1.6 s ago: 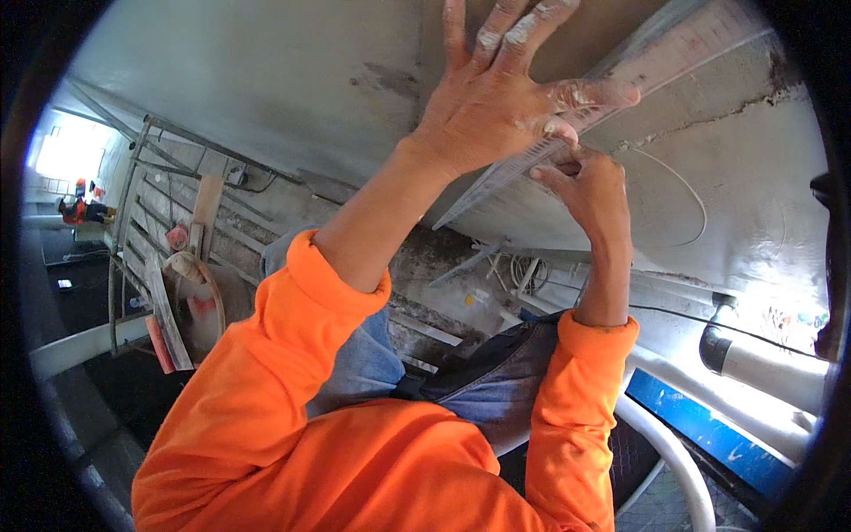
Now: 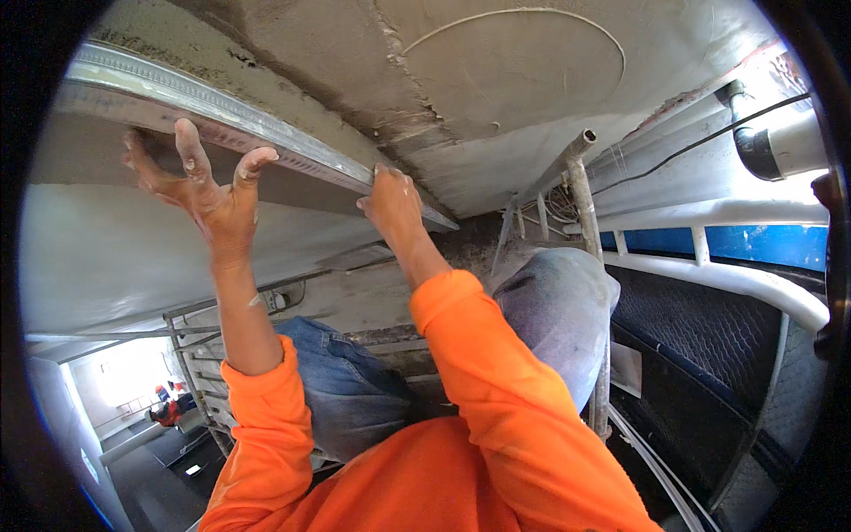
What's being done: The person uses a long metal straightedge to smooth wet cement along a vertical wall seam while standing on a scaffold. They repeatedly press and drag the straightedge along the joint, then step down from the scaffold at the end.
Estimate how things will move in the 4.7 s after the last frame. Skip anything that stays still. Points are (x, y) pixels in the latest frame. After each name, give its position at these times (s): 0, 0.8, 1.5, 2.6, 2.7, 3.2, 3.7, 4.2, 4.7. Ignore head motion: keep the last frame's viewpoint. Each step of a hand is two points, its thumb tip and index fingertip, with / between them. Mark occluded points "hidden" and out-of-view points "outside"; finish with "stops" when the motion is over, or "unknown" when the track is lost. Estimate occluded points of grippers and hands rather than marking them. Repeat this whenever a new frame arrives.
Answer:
long metal straightedge: (259, 138) (246, 133) (241, 91) (267, 61) (286, 58) (321, 101) (323, 108) (318, 104) (334, 112)
left hand: (283, 154)/(190, 116) (282, 154)/(188, 119) (289, 145)/(249, 97) (295, 145)/(255, 102) (272, 152)/(228, 121) (350, 179)/(342, 195) (344, 175)/(339, 185) (344, 172)/(334, 183) (339, 171)/(331, 176)
right hand: (364, 202)/(380, 172) (369, 210)/(388, 179) (409, 158)/(418, 159) (316, 170)/(354, 149) (316, 170)/(354, 150) (320, 163)/(354, 148) (401, 166)/(427, 142) (396, 164)/(418, 140) (374, 179)/(386, 158)

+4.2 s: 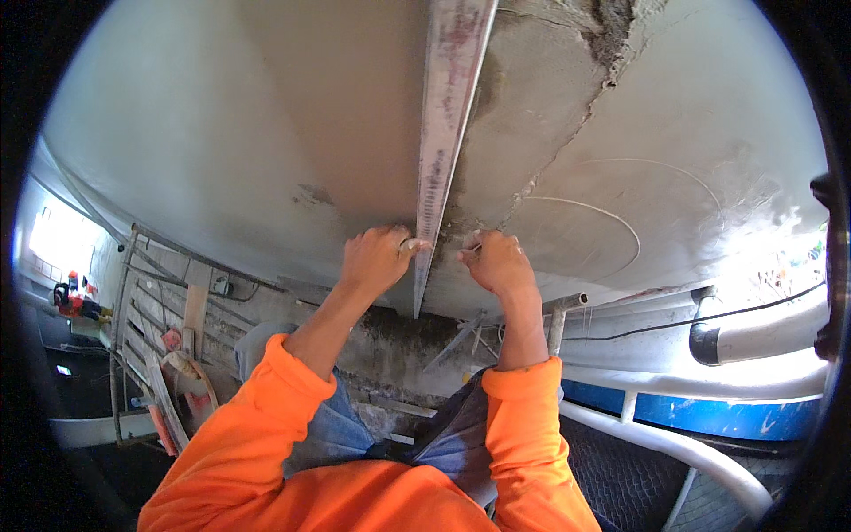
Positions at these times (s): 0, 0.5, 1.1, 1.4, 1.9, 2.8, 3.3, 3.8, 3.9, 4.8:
long metal straightedge: (435, 180) (441, 194) (432, 193) (433, 199) (441, 208) (443, 209) (444, 205) (445, 203) (445, 202) (472, 194)
left hand: (426, 243)/(405, 243) (423, 241)/(409, 238) (418, 244)/(403, 236) (419, 241)/(405, 234) (424, 241)/(410, 234) (421, 242)/(409, 233) (424, 241)/(411, 233) (422, 242)/(410, 235) (424, 243)/(409, 236) (427, 243)/(421, 234)
right hand: (457, 258)/(478, 249) (438, 260)/(452, 249) (426, 245)/(447, 241) stops

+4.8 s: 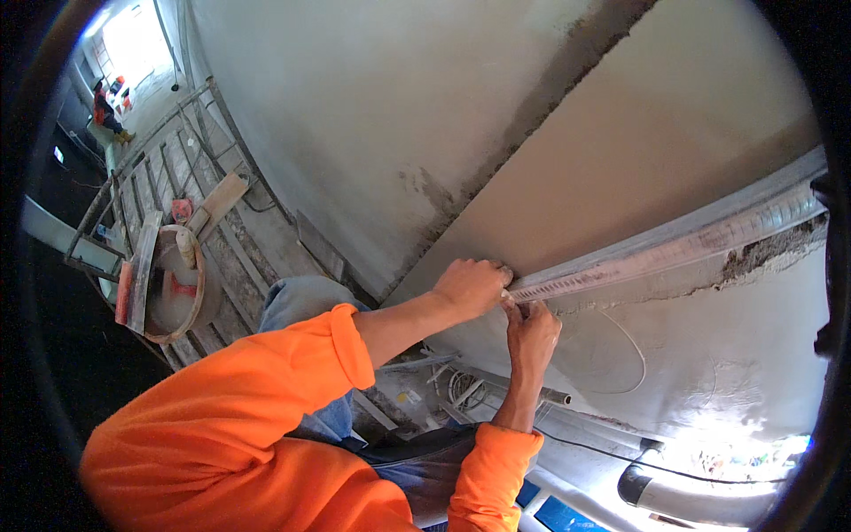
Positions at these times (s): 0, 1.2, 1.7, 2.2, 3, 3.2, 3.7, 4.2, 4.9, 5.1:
long metal straightedge: (561, 279) (559, 270) (545, 274) (538, 275) (548, 266) (542, 261) (518, 244) (557, 262) (561, 259) (539, 250)
left hand: (501, 294)/(499, 283) (504, 294)/(497, 272) (474, 307)/(461, 289) (475, 263)/(462, 257) (514, 298)/(494, 277) (508, 291)/(491, 271) (499, 285)/(489, 268) (517, 297)/(498, 278) (513, 299)/(501, 278) (507, 292)/(492, 274)
right hand: (507, 297)/(518, 306) (503, 299)/(519, 304) (506, 300)/(520, 306) (506, 301)/(519, 305) (506, 297)/(518, 306) (506, 295)/(515, 302) (535, 307)/(545, 313) (540, 314)/(550, 315) (504, 316)/(517, 317) (505, 311)/(517, 311)

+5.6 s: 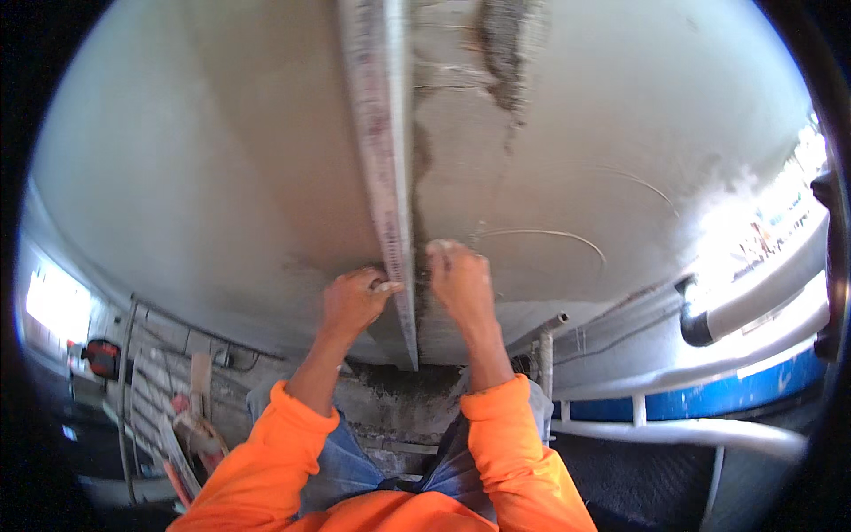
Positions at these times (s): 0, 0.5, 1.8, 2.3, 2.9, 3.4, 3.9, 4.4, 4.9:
long metal straightedge: (392, 239) (441, 204) (414, 269) (412, 267) (414, 266) (413, 267) (411, 267) (411, 266) (432, 254)
left hand: (400, 286)/(383, 282) (415, 282)/(405, 279) (367, 368)/(351, 346) (367, 368)/(350, 349) (373, 368)/(356, 347) (373, 368)/(356, 349) (372, 367)/(354, 349) (361, 374)/(345, 353) (369, 372)/(354, 349)
right hand: (424, 254)/(433, 248) (410, 244)/(444, 222) (399, 235)/(439, 250) (397, 234)/(439, 247) (398, 234)/(443, 249) (399, 233)/(442, 247) (396, 233)/(440, 246) (397, 230)/(440, 248) (427, 224)/(470, 218)

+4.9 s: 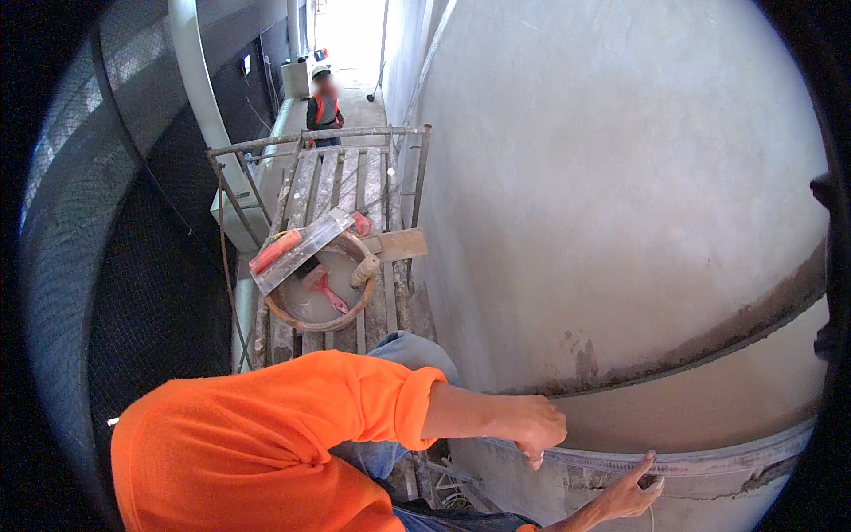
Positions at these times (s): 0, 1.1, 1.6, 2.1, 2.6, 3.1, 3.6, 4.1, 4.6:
long metal straightedge: (628, 464) (628, 466) (627, 466) (633, 474) (629, 479) (613, 477) (617, 470) (624, 511) (637, 485)
left hand: (526, 465)/(535, 441) (527, 464)/(533, 440) (529, 463)/(532, 439) (531, 462)/(533, 437) (534, 462)/(538, 436) (553, 430)/(565, 390) (554, 428)/(564, 388) (559, 457)/(569, 427) (550, 436)/(560, 402)
right hand: (655, 456)/(659, 476) (655, 449)/(641, 478) (655, 454)/(659, 475) (657, 458)/(652, 479) (644, 462)/(656, 479) (634, 453)/(637, 466) (623, 442)/(626, 452) (644, 494)/(651, 502) (631, 477)/(638, 474)

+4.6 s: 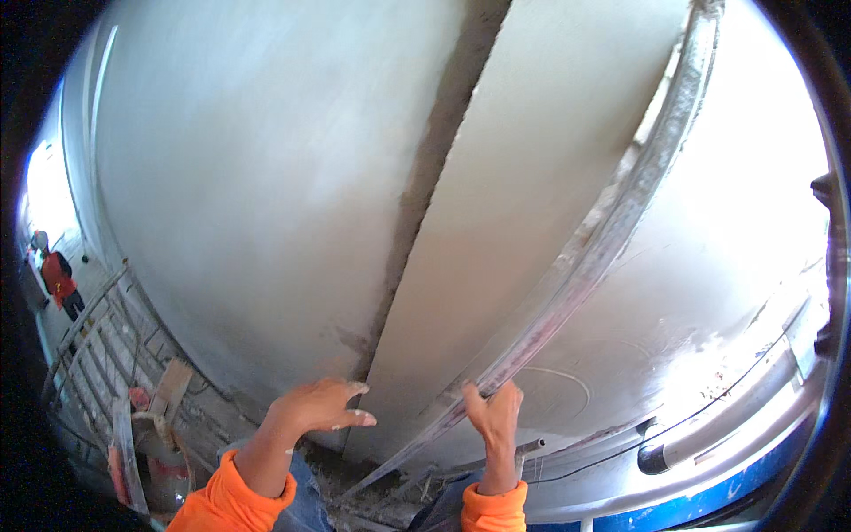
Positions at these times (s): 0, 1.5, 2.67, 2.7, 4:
long metal straightedge: (512, 362) (411, 443) stops
left hand: (372, 423)/(359, 390) (337, 429)/(339, 407) (382, 531)/(368, 503) (381, 530)/(369, 503) (387, 510)/(384, 501)
right hand: (471, 384)/(479, 374) outside outside outside outside

